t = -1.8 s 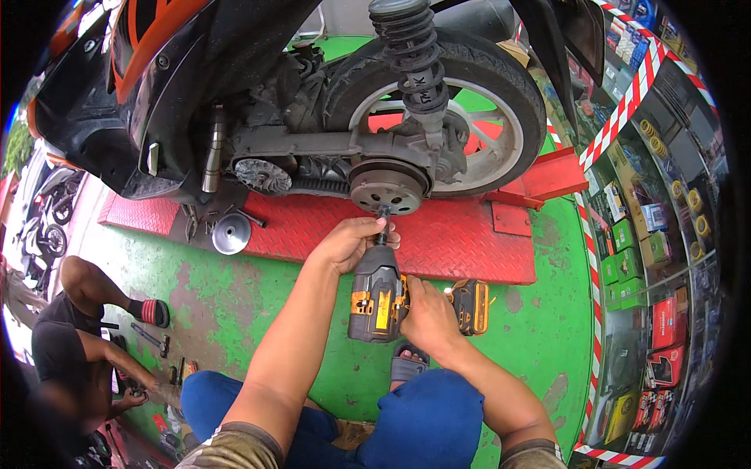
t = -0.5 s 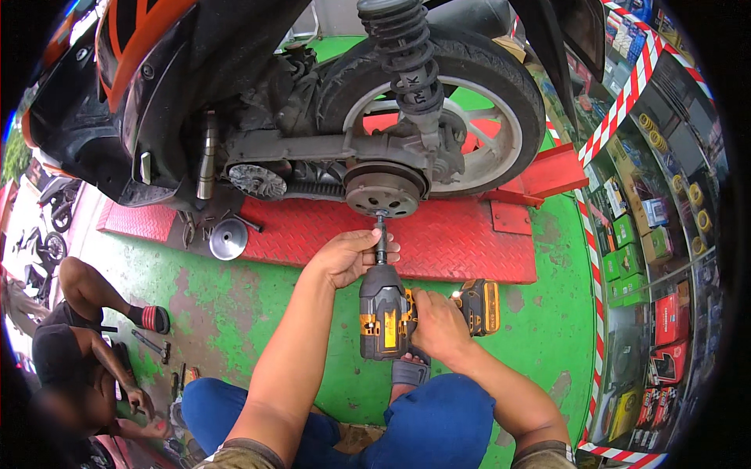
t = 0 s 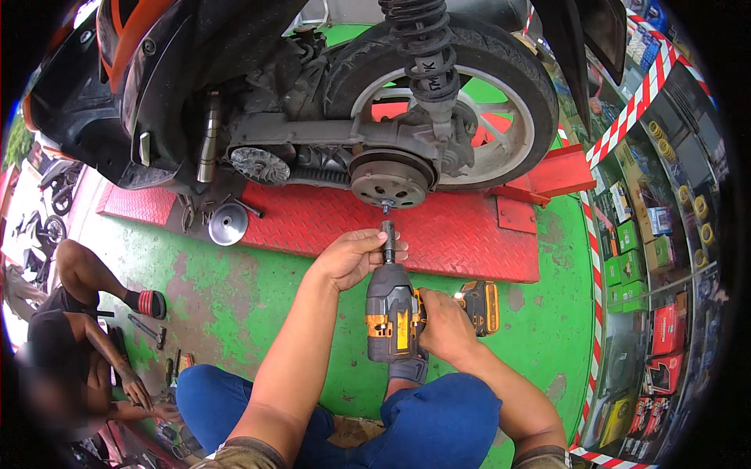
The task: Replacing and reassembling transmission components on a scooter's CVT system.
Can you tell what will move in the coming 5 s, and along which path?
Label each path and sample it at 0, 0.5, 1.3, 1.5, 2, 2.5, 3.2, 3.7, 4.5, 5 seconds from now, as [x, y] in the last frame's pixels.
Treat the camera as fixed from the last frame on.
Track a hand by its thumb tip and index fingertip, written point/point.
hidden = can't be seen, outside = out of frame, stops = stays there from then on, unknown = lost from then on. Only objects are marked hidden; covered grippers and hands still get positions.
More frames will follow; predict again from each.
yellow and black cordless impact wrench: [393, 314] [393, 315] [383, 296] [379, 295] [377, 296] [376, 306] [376, 289] [388, 314] [381, 297] [384, 295]
left hand: [384, 232]/[398, 236] [384, 233]/[397, 237] [390, 214]/[393, 219] [388, 213]/[392, 218] [380, 212]/[391, 225] [383, 239]/[382, 253] [343, 211]/[361, 230] [367, 242]/[375, 261] [383, 220]/[392, 236] [393, 222]/[388, 232]
right hand: [426, 324]/[423, 293] [425, 324]/[422, 291] [412, 309]/[413, 284] [410, 308]/[411, 281] [407, 310]/[410, 289] [397, 319]/[407, 291] [346, 348]/[354, 316] [349, 322]/[361, 316] [350, 301]/[364, 282] [358, 295]/[364, 278]

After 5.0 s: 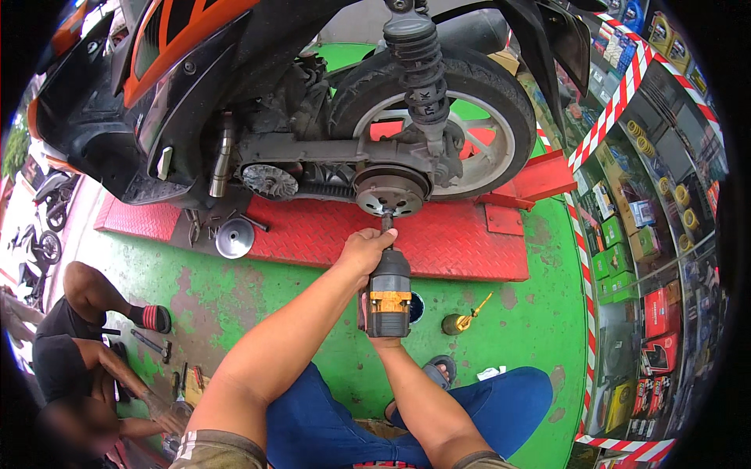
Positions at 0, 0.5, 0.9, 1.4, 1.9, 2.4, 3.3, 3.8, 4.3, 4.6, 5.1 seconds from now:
yellow and black cordless impact wrench: [388, 297] [384, 295] [384, 295] [380, 294] [380, 295] [372, 316] [342, 336] stops
left hand: [394, 229]/[390, 238] [390, 221]/[391, 235] [376, 200]/[377, 229] [374, 193]/[378, 216] [382, 178]/[386, 195] [363, 199]/[373, 235] [353, 240]/[344, 230] [314, 224]/[308, 215] [291, 210]/[288, 205] [298, 212]/[290, 206] [315, 214]/[297, 205]
right hand: [364, 299]/[368, 284] [366, 300]/[374, 288] [369, 299]/[378, 287] [366, 301]/[377, 288] [366, 300]/[377, 287] [359, 316]/[367, 302] [348, 360]/[361, 337] [355, 353]/[364, 338] [408, 236]/[407, 219] stops

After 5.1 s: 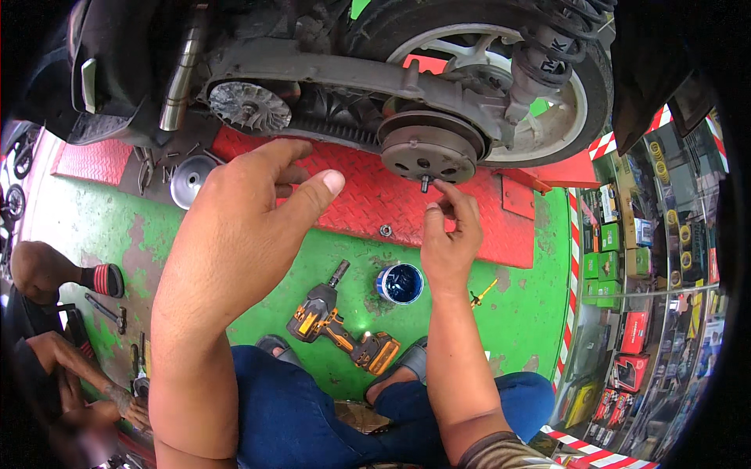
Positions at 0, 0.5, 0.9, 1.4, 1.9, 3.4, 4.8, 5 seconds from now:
small metal flange nut: [385, 230] [385, 230] [385, 231] [375, 229] [388, 251] [400, 225] [395, 220] [395, 220]
left hand: [331, 180]/[293, 153] [361, 189]/[318, 161] [365, 185]/[323, 160] [343, 179]/[303, 155] [317, 179]/[281, 155] [406, 225]/[397, 185] [254, 243]/[249, 208] [220, 245]/[212, 209]
right hand: [435, 208]/[437, 184] [426, 220]/[429, 205] [383, 238]/[390, 226] [386, 237]/[370, 224] [405, 270]/[387, 226] [394, 228]/[404, 225] [499, 357]/[504, 345] [460, 374]/[466, 360]

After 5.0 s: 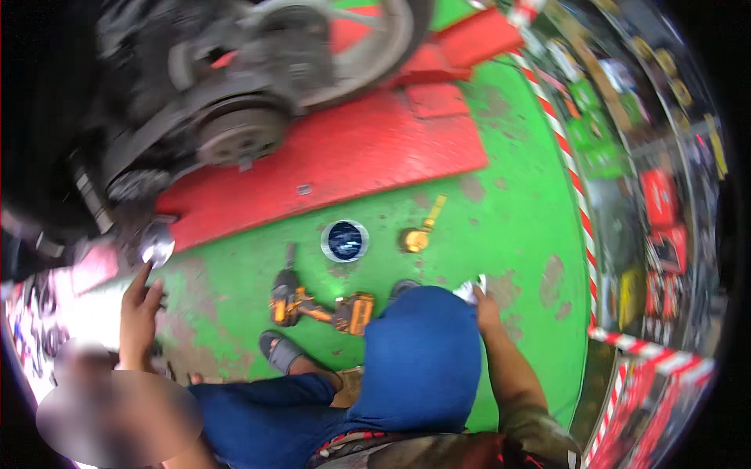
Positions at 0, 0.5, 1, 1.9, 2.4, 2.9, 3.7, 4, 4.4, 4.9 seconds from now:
white rag: [471, 290] [461, 188] [209, 273] [233, 266] [296, 246] [252, 182] [251, 172] [277, 160] [283, 179] [257, 169]
left hand: [158, 282]/[152, 261] [143, 273]/[136, 255] [204, 246]/[209, 228] [200, 240]/[200, 236] [228, 246]/[213, 234] [228, 240]/[217, 230] [224, 238]/[217, 235] [219, 243]/[205, 231] [215, 243]/[198, 229] [212, 248]/[194, 232]
right hand: [475, 306]/[478, 288] [477, 171]/[468, 173] [233, 261]/[226, 261] [279, 218]/[272, 199] [291, 204]/[290, 211] [270, 151]/[270, 155] [287, 125]/[282, 139] [301, 142]/[288, 150] [299, 170]/[294, 165] [271, 166]/[272, 157]

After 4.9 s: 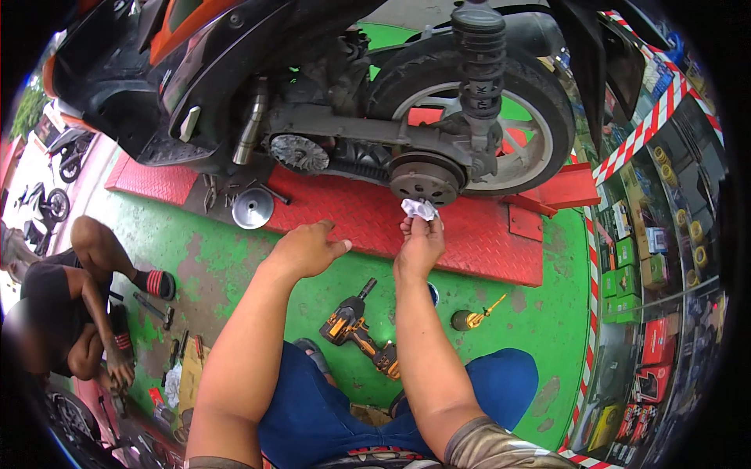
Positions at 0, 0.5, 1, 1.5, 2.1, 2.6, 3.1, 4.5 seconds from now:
white rag: [419, 210] [427, 200] [418, 203] [412, 203] [417, 204] [416, 216] [421, 224] [428, 224]
left hand: [347, 244]/[326, 222] [346, 247]/[327, 225] [337, 248]/[321, 227] [335, 246]/[321, 227] [356, 246]/[329, 228] [358, 245]/[335, 230] [341, 245]/[322, 224] [375, 263]/[364, 233]
right hand: [420, 213]/[422, 207] [416, 198]/[423, 210] [412, 197]/[404, 201] [414, 198]/[405, 201] [422, 198]/[411, 207] [421, 210]/[421, 211] [423, 227]/[422, 219] [431, 235]/[416, 220]

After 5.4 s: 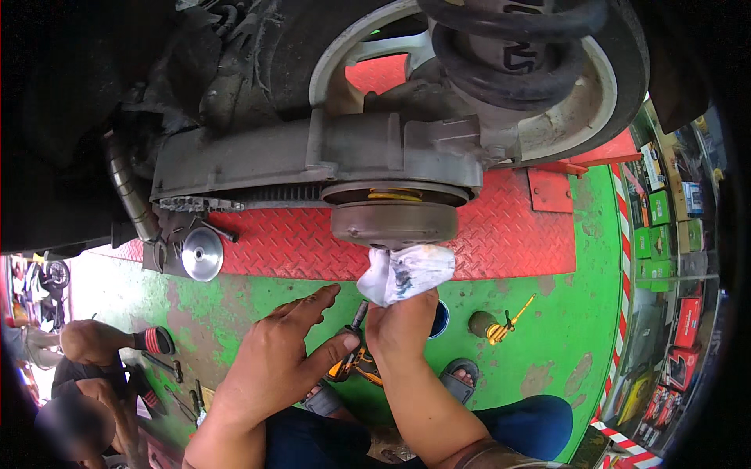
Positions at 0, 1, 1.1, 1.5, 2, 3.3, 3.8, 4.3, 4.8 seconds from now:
white rag: [404, 273] [400, 277] [399, 277] [403, 279] [428, 256] stops
left hand: [353, 344]/[330, 288] [337, 308]/[323, 271] [336, 309]/[323, 271] [339, 300]/[329, 268] [344, 308]/[336, 276] [332, 304]/[323, 275] unknown
right hand: [413, 255]/[403, 242] [432, 263]/[399, 242] [436, 260]/[401, 240] [443, 258]/[411, 241] [477, 251]/[480, 246] [415, 255]/[391, 255] [423, 256]/[393, 256] [417, 260]/[403, 257] [429, 258]/[404, 256]

